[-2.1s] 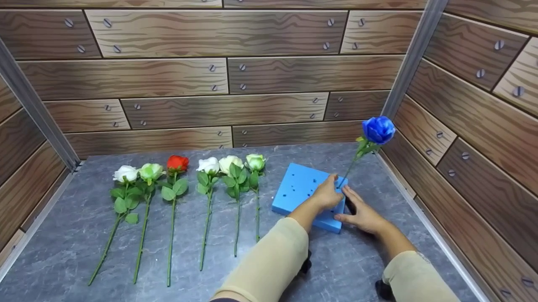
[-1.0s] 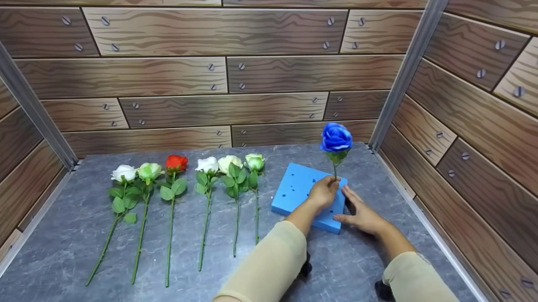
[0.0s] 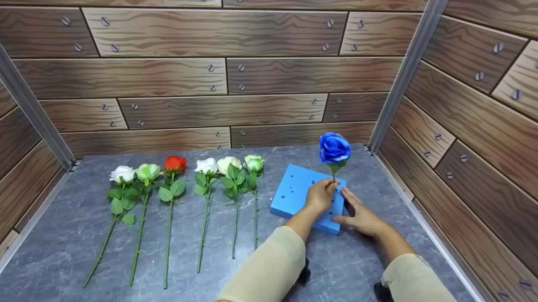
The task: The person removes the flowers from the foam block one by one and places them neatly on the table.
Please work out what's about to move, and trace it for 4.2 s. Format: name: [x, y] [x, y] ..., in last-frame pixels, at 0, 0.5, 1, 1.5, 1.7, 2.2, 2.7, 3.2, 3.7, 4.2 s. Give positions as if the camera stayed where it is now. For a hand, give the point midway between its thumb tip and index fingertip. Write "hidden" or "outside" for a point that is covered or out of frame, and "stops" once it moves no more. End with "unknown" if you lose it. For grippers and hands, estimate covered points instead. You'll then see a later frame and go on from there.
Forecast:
blue artificial rose: [335, 164] [331, 166] [323, 162] [312, 154] [315, 147] [312, 145] [309, 143] [300, 144] [299, 147] [291, 149]
left hand: [344, 186] [343, 185] [342, 183] [337, 182] [336, 182] [337, 181] [334, 180] [323, 183] [316, 188] [307, 190]

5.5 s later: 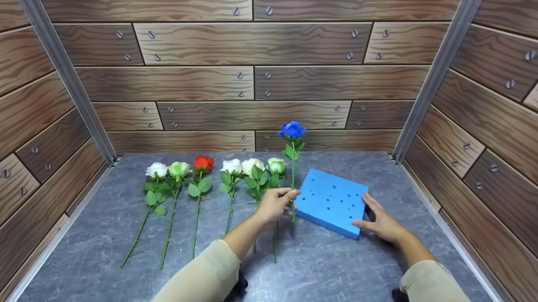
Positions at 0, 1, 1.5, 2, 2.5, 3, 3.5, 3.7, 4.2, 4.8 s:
blue artificial rose: [293, 157] [262, 158] [250, 161] [242, 165] [233, 167] [214, 170] [205, 173] [198, 174] [178, 176] [154, 177]
left hand: [305, 194] [275, 196] [264, 199] [254, 203] [240, 205] [224, 205] [213, 208] [206, 209] [187, 210] [163, 211]

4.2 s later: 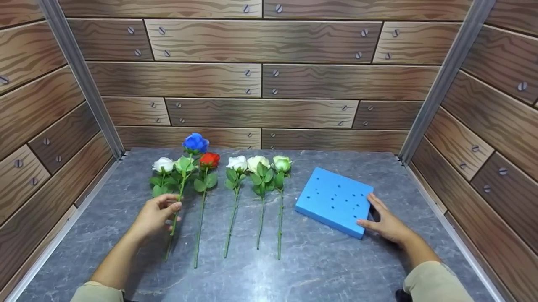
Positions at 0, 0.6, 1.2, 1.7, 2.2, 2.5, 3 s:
blue artificial rose: [185, 171] [161, 172] [137, 177] [132, 190] [135, 194] [134, 196] [133, 199]
left hand: [193, 205] [169, 205] [144, 209] [138, 215] [138, 221] [137, 223] [137, 229]

